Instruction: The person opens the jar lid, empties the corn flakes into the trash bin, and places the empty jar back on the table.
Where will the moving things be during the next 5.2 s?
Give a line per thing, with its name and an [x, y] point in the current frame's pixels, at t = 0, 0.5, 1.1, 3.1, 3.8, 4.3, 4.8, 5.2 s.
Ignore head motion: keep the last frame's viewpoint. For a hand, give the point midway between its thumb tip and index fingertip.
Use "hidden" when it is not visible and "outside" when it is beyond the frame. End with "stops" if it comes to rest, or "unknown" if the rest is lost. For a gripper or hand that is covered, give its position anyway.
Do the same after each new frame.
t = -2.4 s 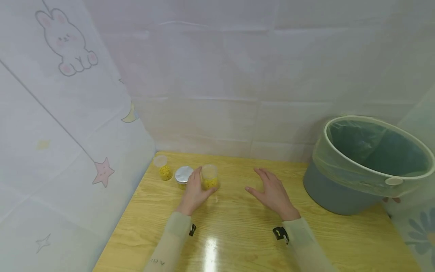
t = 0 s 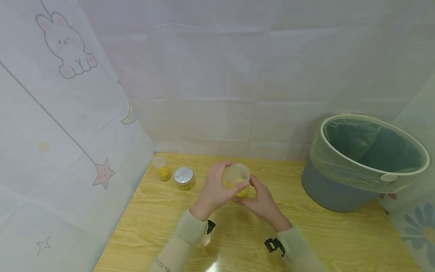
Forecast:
clear plastic jar of corn flakes: [239, 184] [246, 191] [247, 197] [250, 193] stops
translucent round jar lid: [237, 174] [244, 180] [245, 186] [250, 184] stops
left hand: [246, 175] [255, 182] [259, 191] [264, 184] [260, 186] stops
right hand: [241, 187] [243, 191] [240, 199] [249, 192] [244, 195] stops

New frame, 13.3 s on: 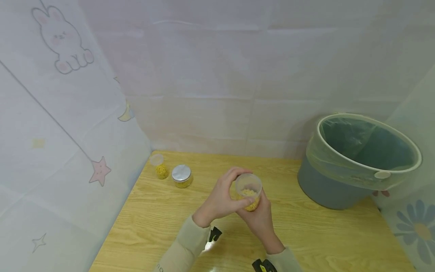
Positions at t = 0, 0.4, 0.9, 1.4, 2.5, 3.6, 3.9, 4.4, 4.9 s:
clear plastic jar of corn flakes: [250, 196] [249, 196] [250, 196] [250, 196] [249, 196] [248, 199] [248, 198] [254, 196] [273, 190]
translucent round jar lid: [249, 185] [247, 185] [248, 185] [248, 186] [247, 185] [242, 180] [240, 175] [233, 176] [236, 177]
left hand: [258, 186] [257, 188] [258, 185] [258, 189] [258, 185] [252, 182] [249, 177] [241, 175] [244, 179]
right hand: [244, 196] [242, 195] [244, 195] [243, 195] [242, 196] [243, 197] [244, 199] [249, 198] [271, 192]

